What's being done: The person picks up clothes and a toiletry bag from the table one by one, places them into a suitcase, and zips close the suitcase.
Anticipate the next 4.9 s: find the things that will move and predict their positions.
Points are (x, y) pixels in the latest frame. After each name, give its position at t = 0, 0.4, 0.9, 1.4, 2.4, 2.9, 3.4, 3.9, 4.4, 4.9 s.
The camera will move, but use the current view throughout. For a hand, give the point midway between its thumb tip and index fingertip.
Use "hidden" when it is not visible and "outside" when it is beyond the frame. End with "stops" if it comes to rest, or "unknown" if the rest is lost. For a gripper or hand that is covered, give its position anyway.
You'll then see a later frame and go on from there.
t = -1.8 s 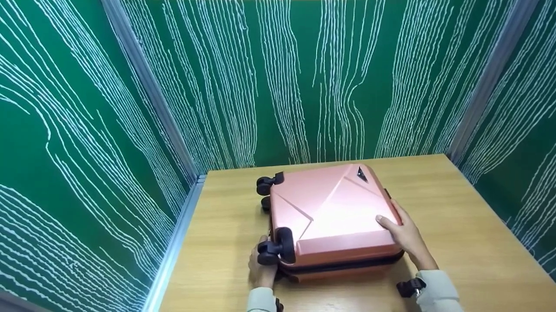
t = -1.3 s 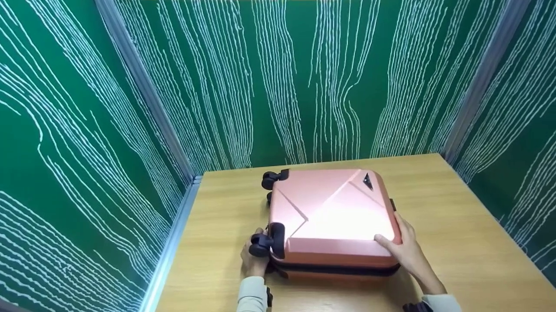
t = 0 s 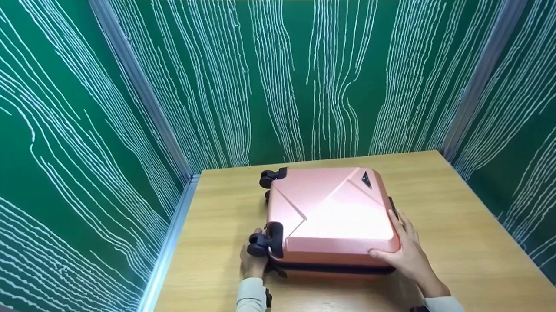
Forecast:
left hand: (277, 233) (276, 232) (273, 237) (278, 251) (274, 245) (270, 229) (269, 223) stops
right hand: (391, 225) (378, 236) (378, 237) (379, 236) (374, 235) (375, 242) (376, 250) stops

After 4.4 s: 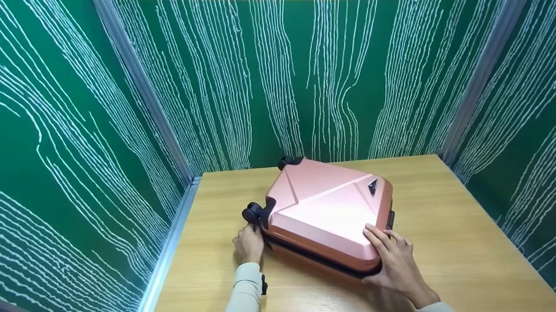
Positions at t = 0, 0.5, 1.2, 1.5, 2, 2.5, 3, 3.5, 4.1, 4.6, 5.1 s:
left hand: (269, 223) (271, 227) (274, 235) (275, 237) (279, 242) (285, 249) (283, 243) (279, 233) (287, 238) (306, 250) (306, 252)
right hand: (374, 254) (375, 254) (374, 254) (374, 254) (375, 254) (370, 240) (366, 240) (357, 240) (358, 241) (358, 240) (375, 227)

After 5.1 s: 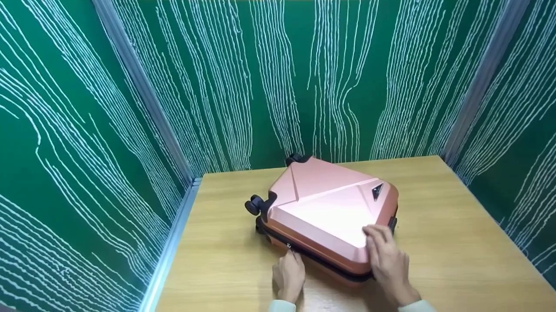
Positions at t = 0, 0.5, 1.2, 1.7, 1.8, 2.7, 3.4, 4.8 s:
left hand: (307, 255) (305, 256) (305, 251) (307, 251) (306, 251) (294, 241) (286, 231) (283, 222)
right hand: (376, 230) (386, 205) (385, 189) (380, 186) (379, 185) (388, 204) (374, 220) (355, 243)

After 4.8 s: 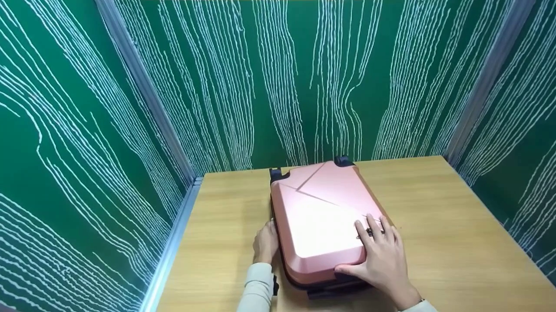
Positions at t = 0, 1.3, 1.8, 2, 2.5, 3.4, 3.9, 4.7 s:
pink hard-shell suitcase: (330, 224) (330, 223) (330, 223) (330, 223) (328, 221) (326, 217) (323, 212) (322, 213)
left hand: (285, 222) (286, 225) (285, 226) (286, 226) (286, 229) (284, 234) (284, 242) (282, 242)
right hand: (358, 243) (359, 243) (358, 243) (357, 243) (354, 240) (347, 236) (341, 231) (361, 215)

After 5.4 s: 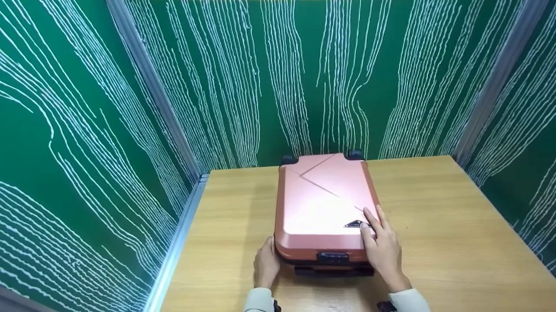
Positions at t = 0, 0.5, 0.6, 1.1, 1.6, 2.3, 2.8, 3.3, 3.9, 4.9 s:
left hand: (287, 241) (285, 236) (285, 236) (283, 230) (284, 227) (284, 229) (284, 231) (284, 236) (282, 247) (284, 255)
right hand: (374, 214) (374, 222) (374, 227) (372, 242) (360, 249) (358, 244) stops

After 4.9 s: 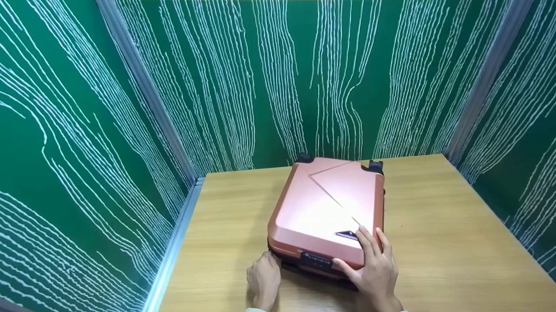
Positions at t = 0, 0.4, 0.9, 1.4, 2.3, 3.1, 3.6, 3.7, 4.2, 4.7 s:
left hand: (282, 256) (286, 260) (281, 253) (270, 237) (270, 233) (270, 233) stops
right hand: (357, 243) (358, 243) (348, 244) (332, 250) (379, 205) (390, 200) (390, 202) stops

